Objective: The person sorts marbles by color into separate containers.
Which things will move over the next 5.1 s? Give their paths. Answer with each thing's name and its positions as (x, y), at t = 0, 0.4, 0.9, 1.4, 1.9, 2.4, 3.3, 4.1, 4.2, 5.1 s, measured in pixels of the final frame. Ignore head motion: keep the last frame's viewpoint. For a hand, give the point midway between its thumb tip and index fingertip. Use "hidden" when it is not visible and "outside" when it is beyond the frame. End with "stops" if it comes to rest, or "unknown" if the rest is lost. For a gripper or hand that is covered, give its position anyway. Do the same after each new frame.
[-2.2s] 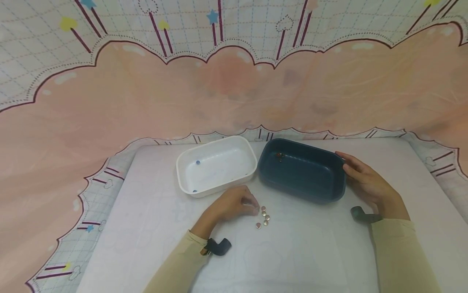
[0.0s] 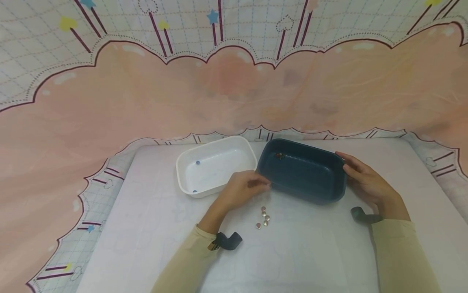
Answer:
amber glass marble: (270, 185) (274, 180) (278, 173) (279, 163) (278, 161) hidden hidden hidden hidden hidden
left hand: (264, 186) (268, 181) (273, 174) (273, 164) (272, 162) (272, 161) (271, 164) (266, 174) (264, 176) (262, 196)

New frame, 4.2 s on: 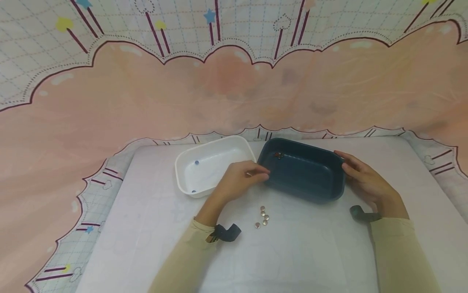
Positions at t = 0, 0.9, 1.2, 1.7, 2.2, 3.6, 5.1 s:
amber glass marble: (263, 208) (263, 208) (263, 208) (263, 208) (263, 207) (263, 207) (266, 192)
left hand: (263, 175) (261, 195) (259, 200) (258, 205) (259, 207) (259, 205) (261, 192)

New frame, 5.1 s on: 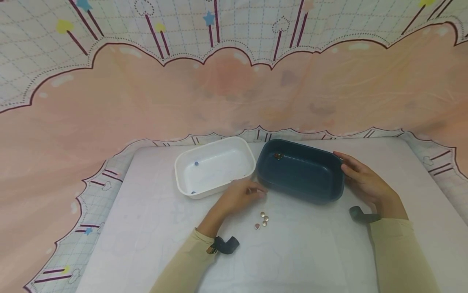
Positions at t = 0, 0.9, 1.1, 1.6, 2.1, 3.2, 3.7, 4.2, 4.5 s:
amber glass marble: (265, 193) (269, 185) (270, 184) (272, 179) (274, 171) (276, 159) (277, 158) hidden hidden
left hand: (260, 193) (264, 186) (264, 185) (267, 180) (268, 172) (270, 159) stops

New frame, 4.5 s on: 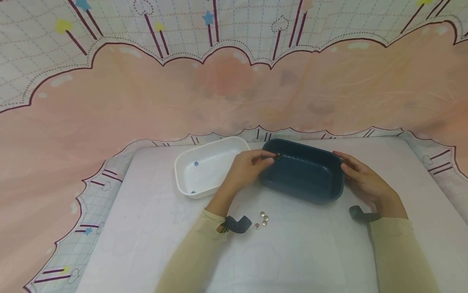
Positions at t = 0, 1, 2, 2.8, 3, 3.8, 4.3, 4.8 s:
left hand: (269, 158) (266, 172) (260, 205) (259, 212) stops

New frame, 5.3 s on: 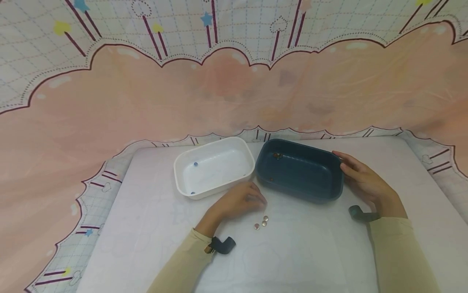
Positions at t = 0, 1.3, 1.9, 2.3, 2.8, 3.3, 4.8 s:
amber glass marble: (265, 205) (270, 190) (273, 177) (272, 165) (272, 156) (273, 154) hidden
left hand: (259, 204) (263, 190) (266, 178) (267, 165) (267, 157) (267, 155) (265, 158)

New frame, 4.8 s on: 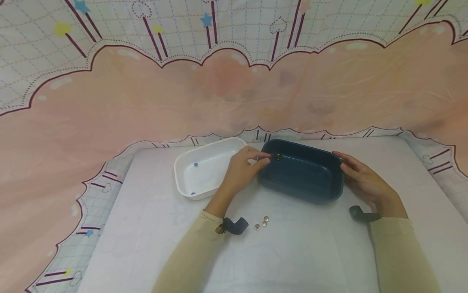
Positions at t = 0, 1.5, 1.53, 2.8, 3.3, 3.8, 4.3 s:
left hand: (265, 158) (263, 203) (263, 204) (264, 218) stops

